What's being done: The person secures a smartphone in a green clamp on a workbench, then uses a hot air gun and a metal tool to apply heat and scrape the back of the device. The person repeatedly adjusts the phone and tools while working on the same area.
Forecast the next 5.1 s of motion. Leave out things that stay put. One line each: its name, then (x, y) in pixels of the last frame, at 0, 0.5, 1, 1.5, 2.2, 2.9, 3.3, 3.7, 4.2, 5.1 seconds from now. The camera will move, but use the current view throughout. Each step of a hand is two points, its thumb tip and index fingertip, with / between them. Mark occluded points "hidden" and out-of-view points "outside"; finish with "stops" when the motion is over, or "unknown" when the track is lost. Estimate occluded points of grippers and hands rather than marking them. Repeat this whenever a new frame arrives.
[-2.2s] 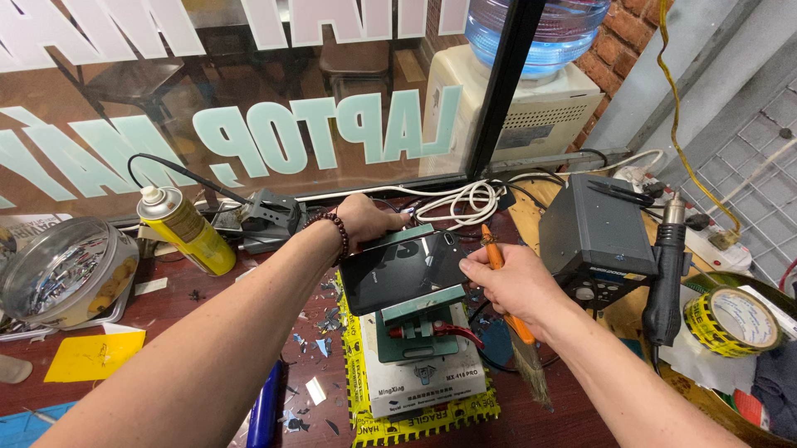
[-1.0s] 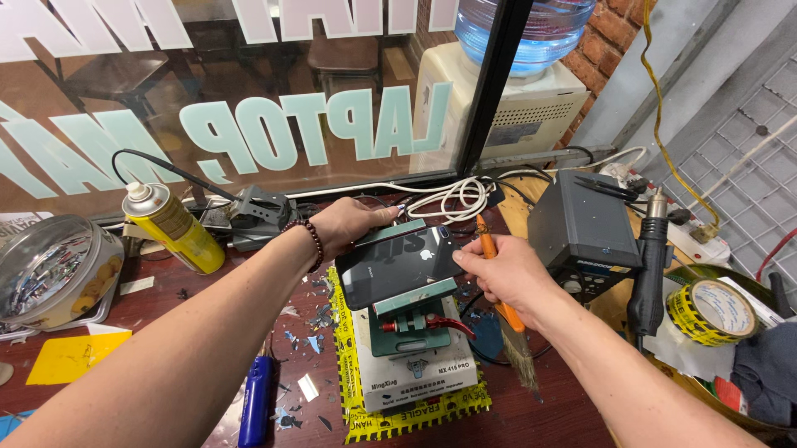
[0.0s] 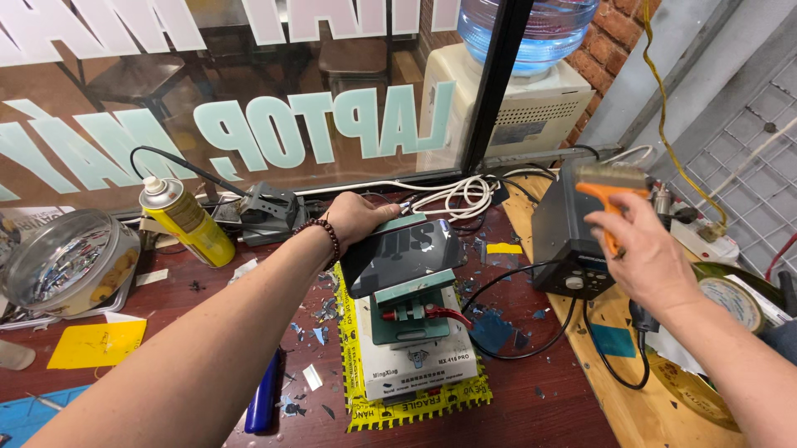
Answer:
black smartphone: (402, 256) (397, 258) (399, 260) (402, 262) (404, 261) (406, 259) (406, 264) (408, 264) (409, 256) (296, 248)
green phone clamp: (410, 299) (406, 299) (409, 301) (413, 303) (414, 302) (416, 299) (411, 296) (411, 294) (413, 286) (304, 276)
orange paintbrush: (610, 202) (604, 226) stops
left hand: (401, 210)/(385, 228) (400, 212)/(372, 227) (397, 206)/(397, 226) (406, 213)/(393, 224) (403, 206)/(403, 227) (391, 209)/(400, 225) (356, 249)/(364, 262) (358, 259)/(364, 273) (360, 252)/(368, 266) (249, 247)/(267, 245)
right hand: (596, 238)/(591, 219) (576, 267)/(594, 220) (450, 248)/(449, 245) (452, 252)/(452, 248) (455, 250)/(453, 245) (461, 295)/(465, 293) (461, 300)/(460, 293) (462, 272)/(465, 276) (442, 244)/(436, 246) (450, 239)/(458, 237)

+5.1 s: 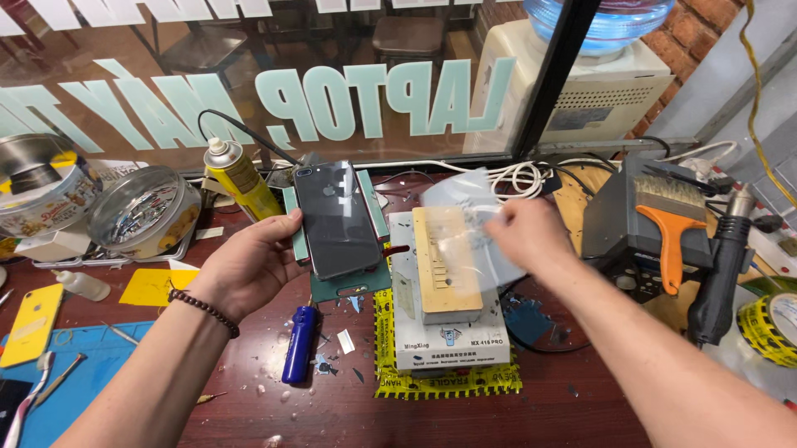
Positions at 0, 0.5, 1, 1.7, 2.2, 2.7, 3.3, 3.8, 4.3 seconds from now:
black smartphone: (336, 219) (334, 221) (336, 213) (441, 222) (442, 232) stops
green phone clamp: (342, 246) (343, 250) (347, 242) (442, 251) (442, 261) stops
translucent perforated mat: (467, 230) (475, 172) (449, 257) (450, 313) stops
left hand: (294, 213)/(310, 213) (293, 216)/(307, 210) (292, 206)/(307, 203) (403, 209)/(418, 212) (407, 224)/(412, 238) (413, 229)/(410, 240) (416, 225)/(416, 227) (414, 227)/(413, 231) (398, 261)/(403, 266)
right hand: (489, 226)/(498, 224) (506, 146)/(492, 140) (468, 263)/(463, 252) (511, 216)/(487, 228) (473, 224)/(458, 241) (471, 225)/(463, 245) (473, 228)/(467, 249) (470, 231)/(463, 246) (470, 229)/(472, 215)

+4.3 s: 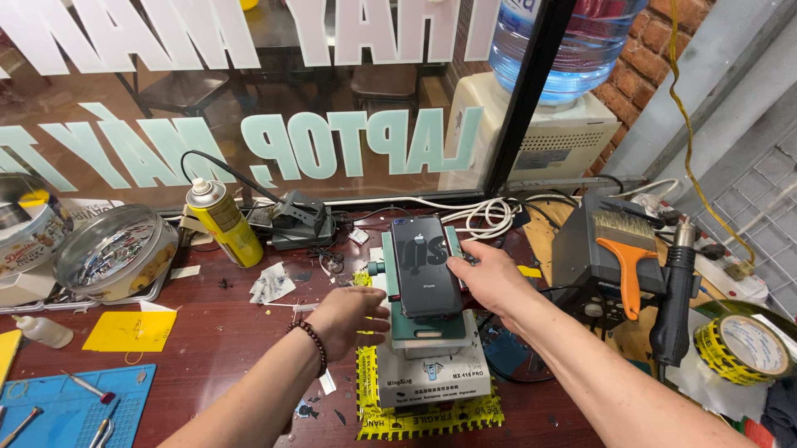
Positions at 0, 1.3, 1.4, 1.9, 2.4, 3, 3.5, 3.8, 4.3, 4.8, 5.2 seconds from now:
left hand: (379, 294)/(385, 299) (381, 250)/(369, 283) (379, 249)/(372, 284) (375, 253)/(375, 272) (367, 251)/(372, 271) (383, 247)/(379, 259) (402, 266)/(385, 260) (400, 269)/(385, 264) (392, 271)/(362, 232) (383, 266)/(348, 240) (279, 351)/(276, 357)
right hand: (449, 262)/(450, 248) (451, 264)/(449, 251) (450, 266)/(449, 251) (441, 264)/(432, 257) (437, 261)/(433, 251) (440, 260)/(436, 250) (440, 261)/(439, 251) (437, 264)/(429, 256) (672, 284)/(673, 278) (624, 276)/(619, 275) (515, 270)/(507, 268)

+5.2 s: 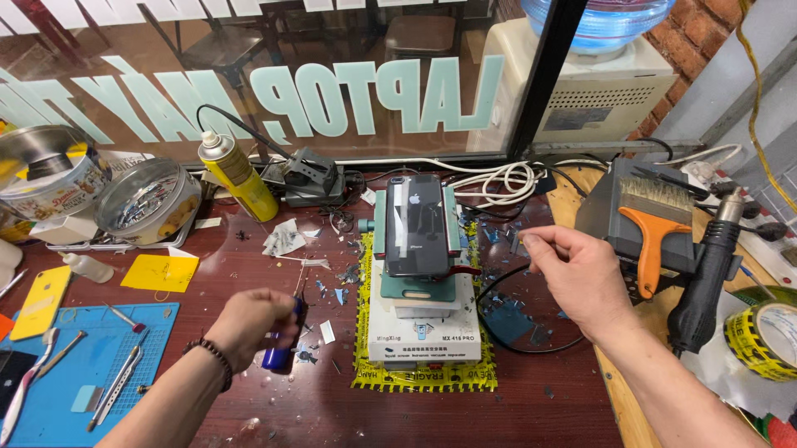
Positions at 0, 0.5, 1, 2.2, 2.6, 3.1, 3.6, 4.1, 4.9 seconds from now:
blue-handled screwdriver: (281, 339) (281, 339) (281, 339) (280, 330) (106, 349) (92, 338) stops
metal craft knife: (117, 383) (117, 383) (157, 344) (277, 279) (206, 266) (219, 257) (251, 282) (317, 250) (456, 265)
left hand: (293, 303)/(291, 308) (224, 369)/(228, 362) (206, 356)/(198, 352) (324, 320)/(311, 312) (163, 343)/(144, 334) (223, 363)/(229, 343) (248, 280)/(245, 275) (402, 207)/(393, 222) (435, 218)/(436, 237)
right hand: (528, 240)/(521, 237) (411, 215)/(406, 208) (356, 256)/(356, 252) (368, 304)/(364, 302) (329, 282)/(335, 300) (336, 275)/(342, 293) (353, 262)/(350, 255) (407, 254)/(409, 249) (467, 272)/(462, 277)

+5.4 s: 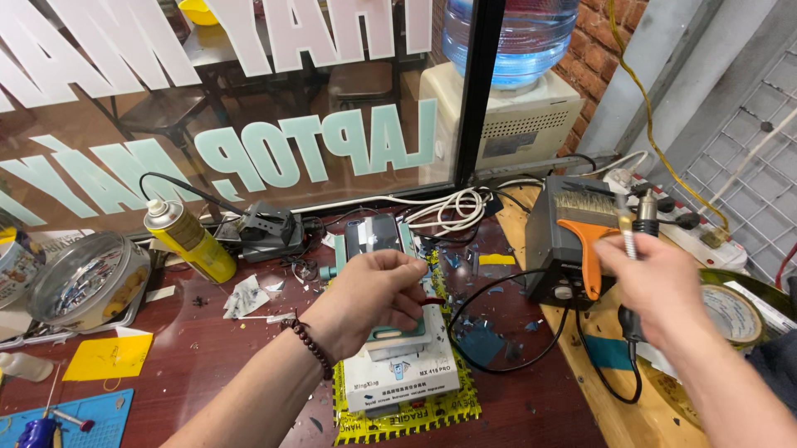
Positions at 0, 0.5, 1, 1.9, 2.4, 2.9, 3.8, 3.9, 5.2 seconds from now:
metal craft knife: (628, 239) (539, 359) (550, 317) (513, 328) (581, 405) (661, 298) (521, 55) outside (432, 204)
black hot air gun: (645, 230) (645, 230) (645, 230) (645, 230) (645, 230) (639, 267) (465, 120) (393, 88) (203, 201)
left hand: (421, 264)/(421, 279) (420, 275)/(420, 284) (378, 280)/(381, 288) (375, 283)/(378, 294) (391, 275)/(399, 284) (399, 278)/(405, 289) (451, 162)/(445, 120) (418, 123)/(400, 109) (211, 161)/(219, 181)
right hand: (600, 246)/(601, 250) (555, 322)/(550, 323) (565, 301)/(561, 290) (508, 284)/(497, 289) (563, 370)/(567, 373) (617, 307)/(642, 311) (496, 142)/(517, 79) (527, 25)/(560, 7) (421, 219)/(414, 199)

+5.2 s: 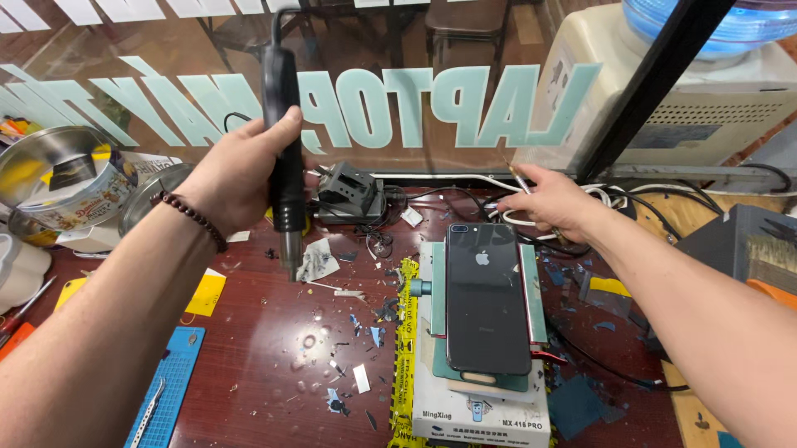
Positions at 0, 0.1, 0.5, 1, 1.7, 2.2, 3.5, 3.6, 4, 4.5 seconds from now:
green phone clamp: (482, 324) (482, 324) (482, 324) (482, 324) (482, 324) (482, 324) (484, 308) stops
metal craft knife: (529, 190) (528, 189) (584, 285) (563, 286) (553, 267) (540, 266) (563, 330) (558, 335) (591, 294) (550, 282)
black hot air gun: (284, 156) (279, 181) (285, 210) (346, 201) (394, 172) (393, 174) (365, 193) (368, 193) (376, 200) (366, 209)
left hand: (298, 113)/(302, 135) (292, 149)/(296, 165) (283, 190)/(300, 197) (367, 197)/(369, 192) (429, 177)/(422, 175) (425, 179)/(416, 174) (390, 189)/(388, 192) (391, 191)/(389, 193) (401, 191)/(402, 197) (391, 201)/(386, 202)
right hand: (511, 206)/(508, 179) (519, 198)/(516, 198) (564, 272)/(556, 255) (559, 299)/(554, 282) (562, 274)/(551, 263) (560, 277)/(547, 264) (528, 338)/(560, 369) (530, 342)/(559, 375) (591, 319)/(597, 307) (559, 300)/(560, 282)

